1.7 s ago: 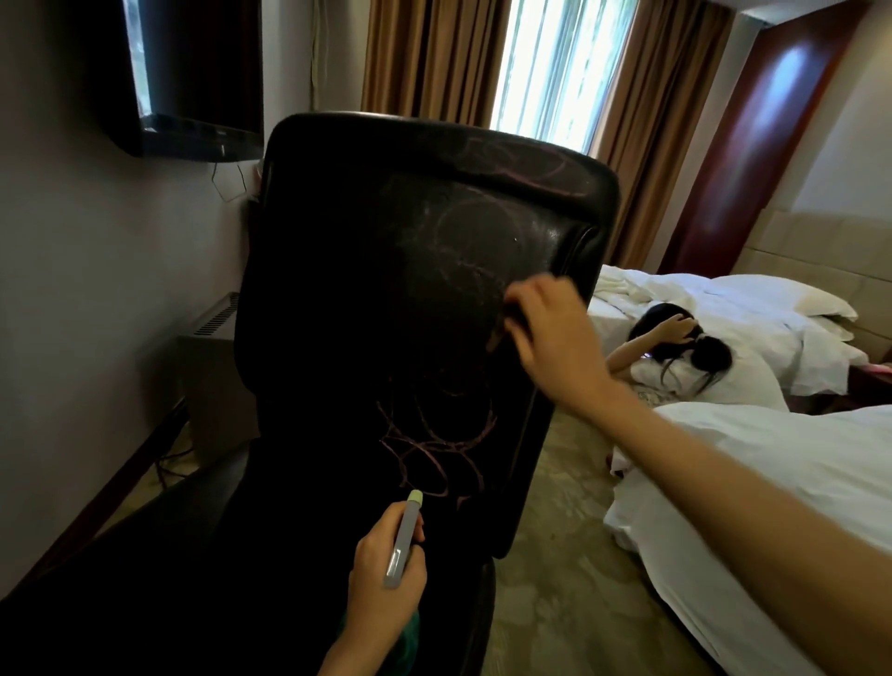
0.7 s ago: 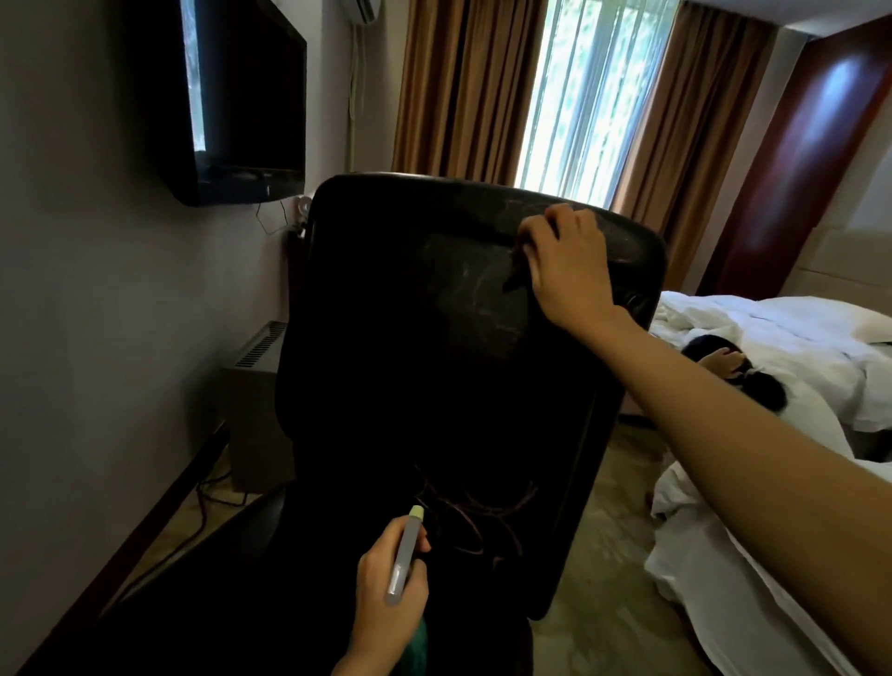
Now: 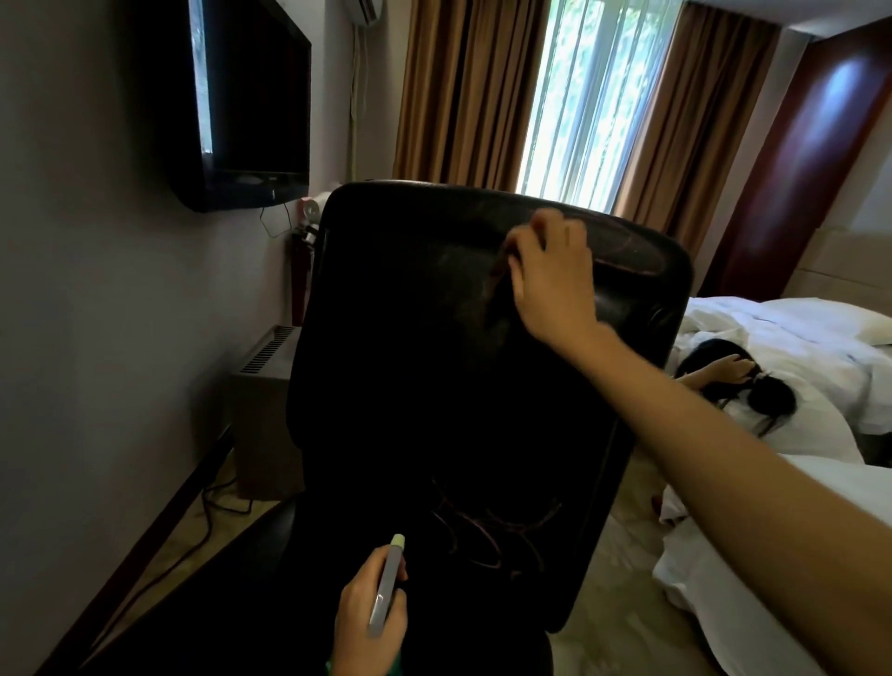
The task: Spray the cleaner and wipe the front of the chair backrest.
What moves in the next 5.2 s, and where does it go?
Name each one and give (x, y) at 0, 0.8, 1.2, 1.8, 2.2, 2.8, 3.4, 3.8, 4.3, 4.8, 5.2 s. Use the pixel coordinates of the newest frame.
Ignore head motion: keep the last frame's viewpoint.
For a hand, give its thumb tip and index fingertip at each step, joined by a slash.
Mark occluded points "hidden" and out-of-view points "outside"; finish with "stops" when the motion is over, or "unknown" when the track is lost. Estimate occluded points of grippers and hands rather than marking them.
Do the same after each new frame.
green spray bottle with grey trigger head: (378, 638) (370, 633) (370, 624) (369, 627) (362, 628) (370, 631) stops
dark green-brown cleaning cloth: (516, 265) (491, 268) (451, 369) (439, 264) (404, 397) (495, 455) (539, 498) (555, 367) (527, 511) (478, 459) (463, 428)
left hand: (398, 581)/(402, 543) (390, 581)/(400, 556) (391, 575)/(399, 542) (385, 582)/(395, 566) (381, 579)/(391, 565) (387, 577)/(396, 559) (392, 579)/(398, 574) stops
right hand: (518, 256)/(522, 240) (494, 273)/(495, 255) (432, 388)/(426, 373) (437, 279)/(435, 263) (413, 411)/(400, 395) (485, 494)/(465, 468) (534, 527)/(518, 503) (558, 375)/(551, 349) (512, 536)/(496, 512) (469, 484)/(455, 460) (466, 446)/(454, 418)

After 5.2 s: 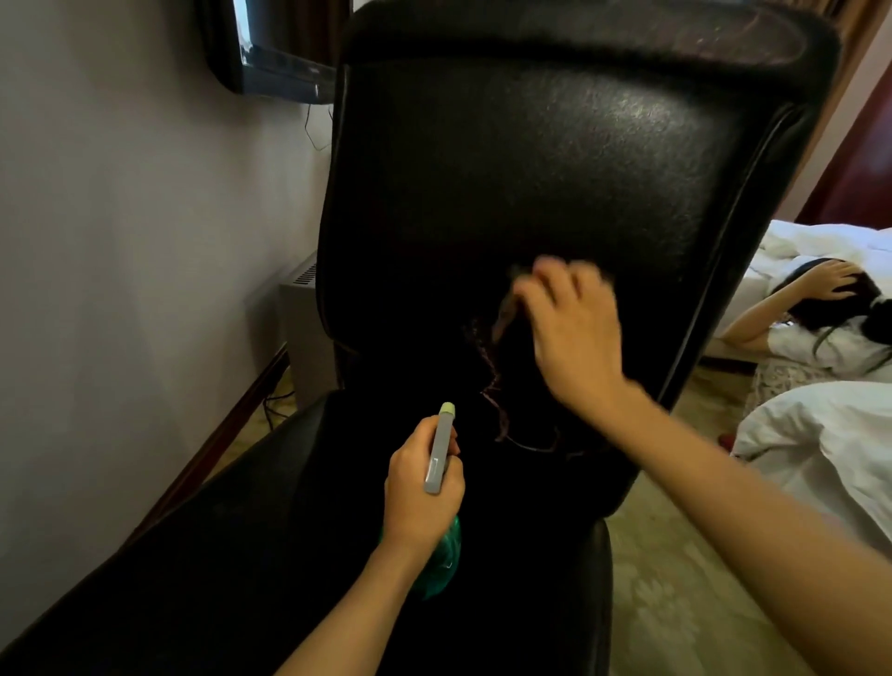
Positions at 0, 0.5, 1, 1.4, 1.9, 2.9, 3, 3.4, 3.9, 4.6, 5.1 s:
green spray bottle with grey trigger head: (431, 507) (431, 506) (434, 505) (430, 502) (429, 503) (427, 508) (430, 508) (440, 523) (448, 622) outside outside
dark green-brown cleaning cloth: (537, 293) (506, 353) (478, 225) (484, 357) (465, 300) (519, 391) (515, 406) (736, 247) (720, 356) (842, 471) (715, 659)
black leather office chair: (467, 360) (467, 360) (467, 360) (467, 360) (467, 360) (467, 360) (467, 360) (467, 360) (478, 373) (530, 455) (532, 451)
left hand: (453, 454)/(458, 447) (450, 451)/(456, 446) (453, 449)/(461, 439) (450, 450)/(457, 438) (453, 446)/(456, 439) (449, 453)/(454, 445) (452, 454)/(456, 444) (468, 470)/(475, 455) (464, 521)/(513, 525) outside outside
right hand: (540, 312)/(526, 283) (495, 400)/(474, 363) (453, 264)/(449, 218) (469, 398)/(441, 375) (454, 335)/(437, 308) (513, 432)/(488, 404) (522, 434)/(495, 406) (740, 235)/(744, 211) (722, 333)/(701, 324) (850, 441)/(808, 427) (743, 645)/(753, 604)

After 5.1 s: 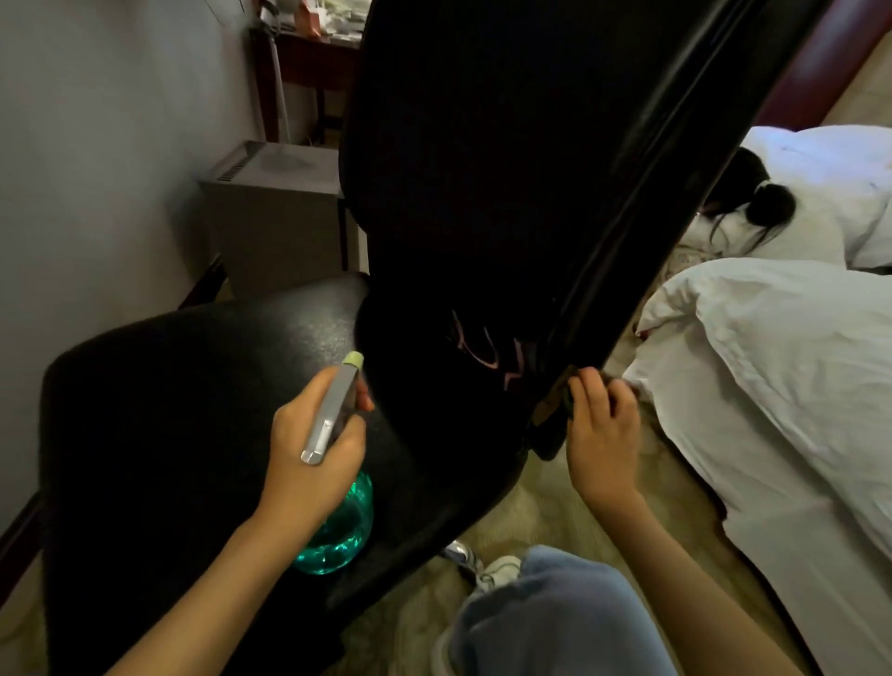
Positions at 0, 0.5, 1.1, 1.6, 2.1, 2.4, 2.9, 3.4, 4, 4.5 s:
green spray bottle with grey trigger head: (330, 474) (340, 467) (338, 468) (346, 465) (357, 464) (358, 460) (347, 462) (347, 453) (297, 396) (291, 387)
dark green-brown cleaning cloth: (557, 415) (560, 455) (545, 262) (563, 304) (529, 386) (576, 269) (542, 335) (493, 204) (472, 202) (448, 218)
left hand: (355, 416)/(373, 407) (357, 414)/(377, 404) (357, 414)/(374, 405) (364, 410)/(384, 402) (372, 408)/(394, 398) (373, 407)/(393, 399) (362, 409)/(381, 399) (372, 396)/(376, 394) (327, 348)/(337, 344) (316, 342)/(325, 335)
right hand: (580, 408)/(581, 371) (553, 472)/(536, 443) (560, 264)/(557, 246) (580, 301)/(585, 280) (543, 389)/(537, 376) (593, 266)/(581, 237) (538, 342)/(519, 326) (495, 218)/(492, 188) (464, 228)/(450, 203) (433, 248)/(424, 232)

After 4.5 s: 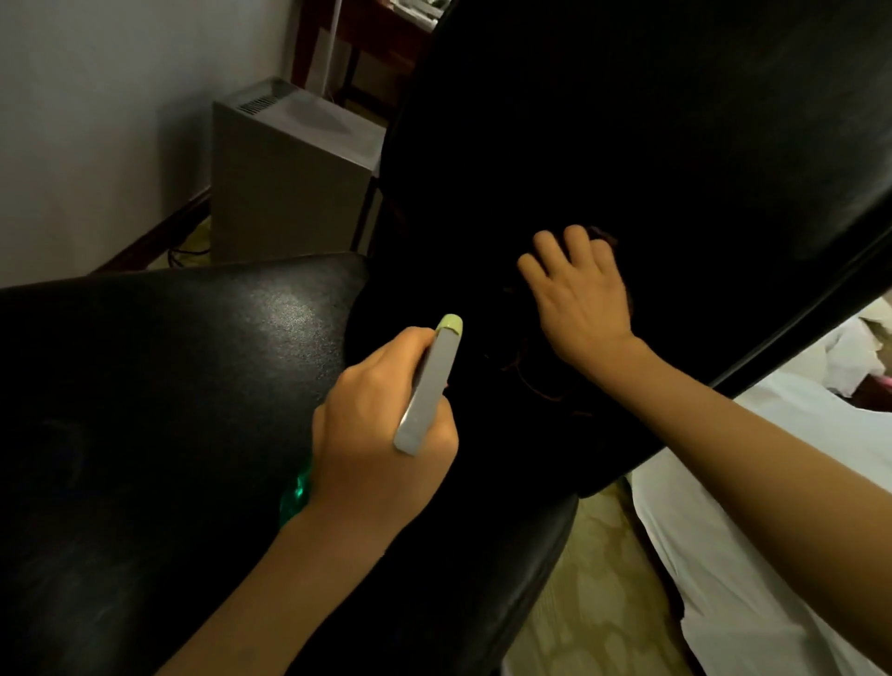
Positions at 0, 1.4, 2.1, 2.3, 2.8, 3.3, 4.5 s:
dark green-brown cleaning cloth: (578, 254) (463, 242) (578, 446) (644, 518) (510, 361) (600, 485) (665, 532)
left hand: (428, 385)/(448, 380) (427, 366)/(446, 361) (415, 372)/(433, 368) (418, 371)/(436, 363) (432, 371)/(442, 367) (425, 370)/(439, 364) (416, 365)/(429, 363)
right hand: (548, 283)/(538, 260) (448, 291)/(435, 282) (595, 483)/(575, 465) (666, 565)/(634, 536) (497, 392)/(476, 371) (601, 505)/(582, 474) (684, 571)/(655, 520)

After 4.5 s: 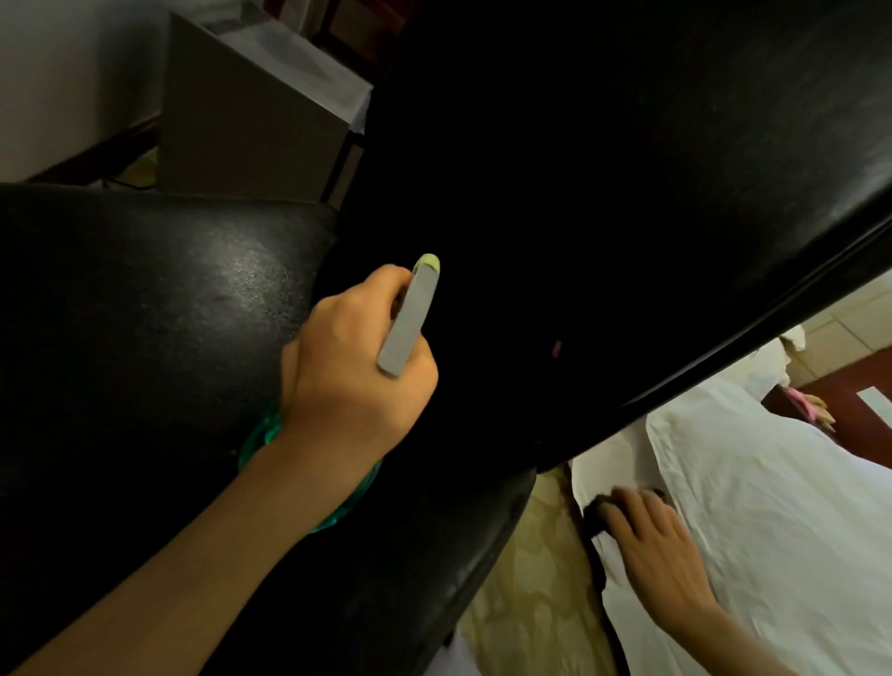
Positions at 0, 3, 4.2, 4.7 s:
green spray bottle with grey trigger head: (351, 399) (380, 419) (489, 344) outside
dark green-brown cleaning cloth: (613, 510) (719, 334) outside outside
black leather office chair: (460, 286) (460, 286) (535, 271) (695, 316)
left hand: (405, 323)/(421, 322) (430, 345)/(452, 327) (523, 287)/(576, 256) outside
right hand: (626, 546)/(606, 498) (716, 333)/(733, 315) outside outside

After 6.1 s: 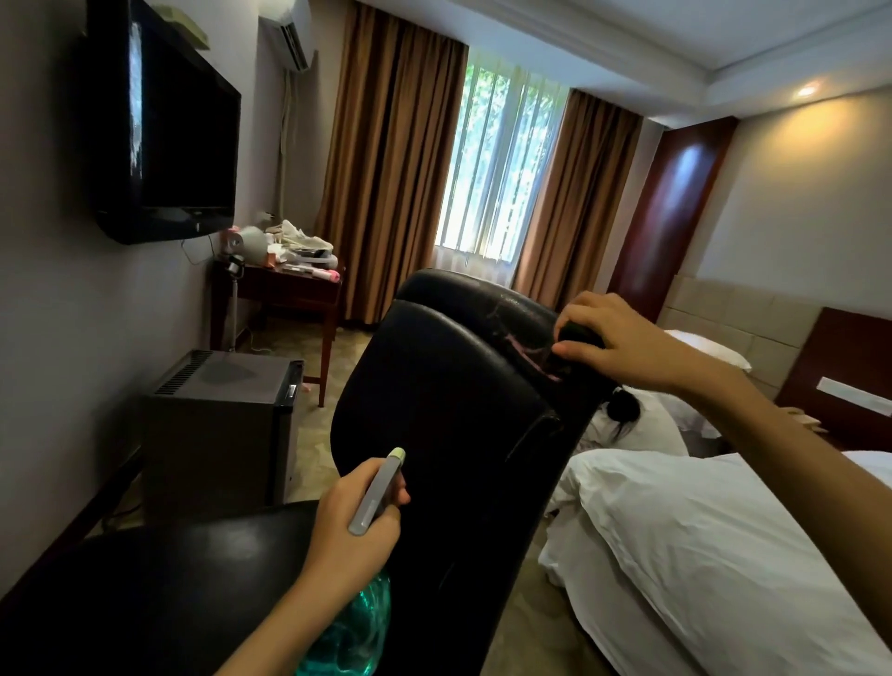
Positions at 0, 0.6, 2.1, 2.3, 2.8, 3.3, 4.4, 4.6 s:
green spray bottle with grey trigger head: (355, 571) (367, 528) (363, 558) (362, 574) (344, 621) (332, 647) outside outside
dark green-brown cleaning cloth: (578, 346) (482, 282) (473, 322) (503, 346) (552, 354) (624, 366) (530, 585) (540, 555)
black leather office chair: (418, 509) (418, 509) (418, 509) (418, 509) (418, 509) (418, 509) (418, 509) (385, 565)
left hand: (389, 502)/(406, 497) (393, 479)/(411, 467) (390, 502)/(410, 490) (396, 506)/(413, 493) (385, 532)/(406, 526) (382, 543)/(399, 541) (391, 627)/(412, 629) (320, 669)/(340, 666)
right hand: (550, 347)/(555, 348) (469, 279)/(472, 270) (462, 324)/(458, 315) (490, 344)/(485, 335) (569, 419)/(560, 400) (628, 353)/(625, 340) (511, 570)/(533, 543) (525, 527)/(541, 502)

